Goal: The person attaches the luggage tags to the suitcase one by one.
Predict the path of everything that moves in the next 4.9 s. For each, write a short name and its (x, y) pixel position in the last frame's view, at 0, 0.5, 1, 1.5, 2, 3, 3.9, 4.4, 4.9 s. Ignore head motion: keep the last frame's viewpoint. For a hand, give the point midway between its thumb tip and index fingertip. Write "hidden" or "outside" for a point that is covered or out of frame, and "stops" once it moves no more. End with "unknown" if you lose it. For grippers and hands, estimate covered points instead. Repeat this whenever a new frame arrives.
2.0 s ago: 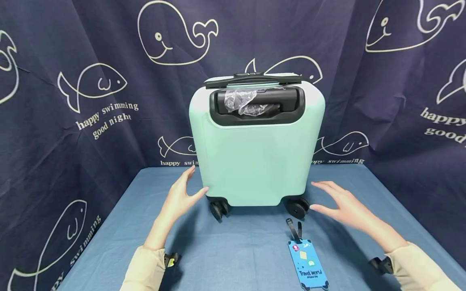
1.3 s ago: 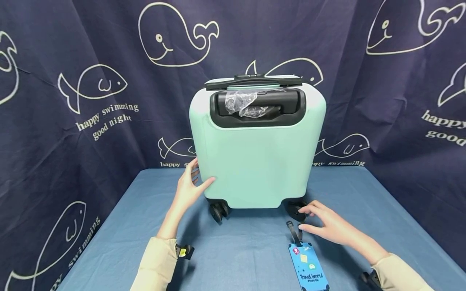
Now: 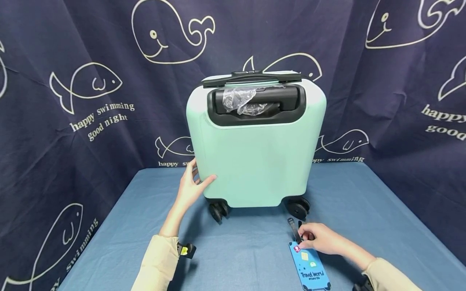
blue luggage tag with black strap: (309, 266) (311, 262) (308, 259) (308, 255) (311, 253) (316, 231) (317, 197) (317, 175) (317, 155)
right hand: (304, 245) (307, 239) (306, 235) (303, 231) (307, 228) (317, 212) (327, 179) (327, 154) (333, 132)

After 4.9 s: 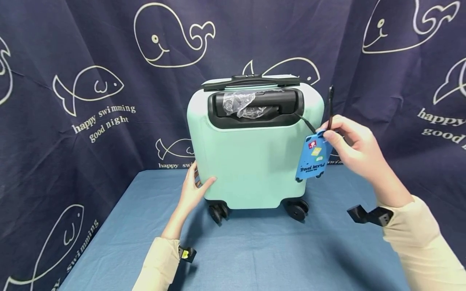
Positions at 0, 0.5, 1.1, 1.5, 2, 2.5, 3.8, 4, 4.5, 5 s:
blue luggage tag with black strap: (315, 157) (310, 136) (298, 114) (289, 110) (284, 109) (290, 108) (284, 104) (284, 103) stops
right hand: (330, 135) (326, 111) (305, 85) (291, 81) (280, 82) (280, 82) (274, 80) (273, 79) stops

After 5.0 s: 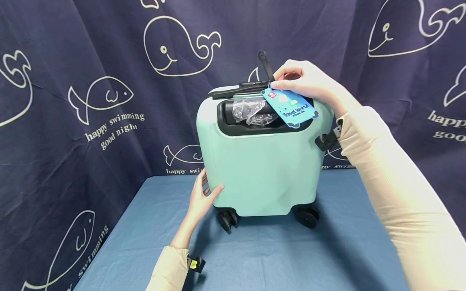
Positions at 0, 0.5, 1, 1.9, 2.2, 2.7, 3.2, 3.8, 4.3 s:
left hand: (218, 177) (218, 175) (217, 176) (201, 173) (196, 168) (194, 154) (195, 134) (194, 108) (206, 86)

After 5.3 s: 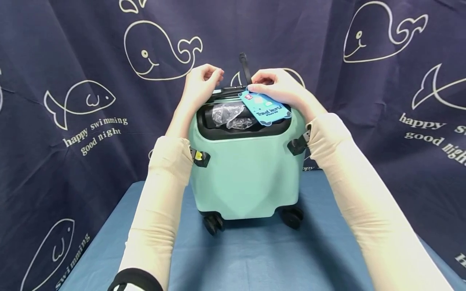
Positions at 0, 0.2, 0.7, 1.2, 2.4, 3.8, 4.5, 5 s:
left hand: (225, 71) (233, 73) (241, 87) (248, 85) (245, 84) (244, 80) (242, 74) (245, 75)

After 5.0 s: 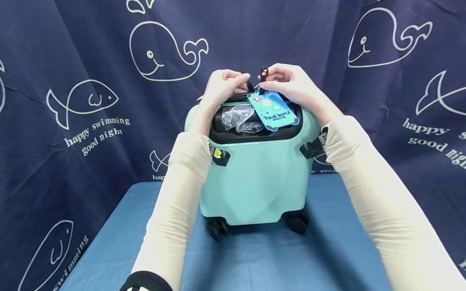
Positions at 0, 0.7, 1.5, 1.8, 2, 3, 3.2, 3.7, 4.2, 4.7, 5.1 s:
left hand: (253, 77) (253, 83) (255, 81) (256, 82) (256, 82) (257, 83) (257, 84) stops

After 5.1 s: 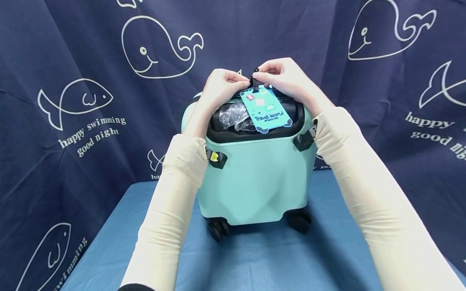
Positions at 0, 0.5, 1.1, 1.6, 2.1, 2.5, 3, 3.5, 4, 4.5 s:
blue luggage tag with black strap: (265, 109) (264, 109) (261, 110) (255, 110) stops

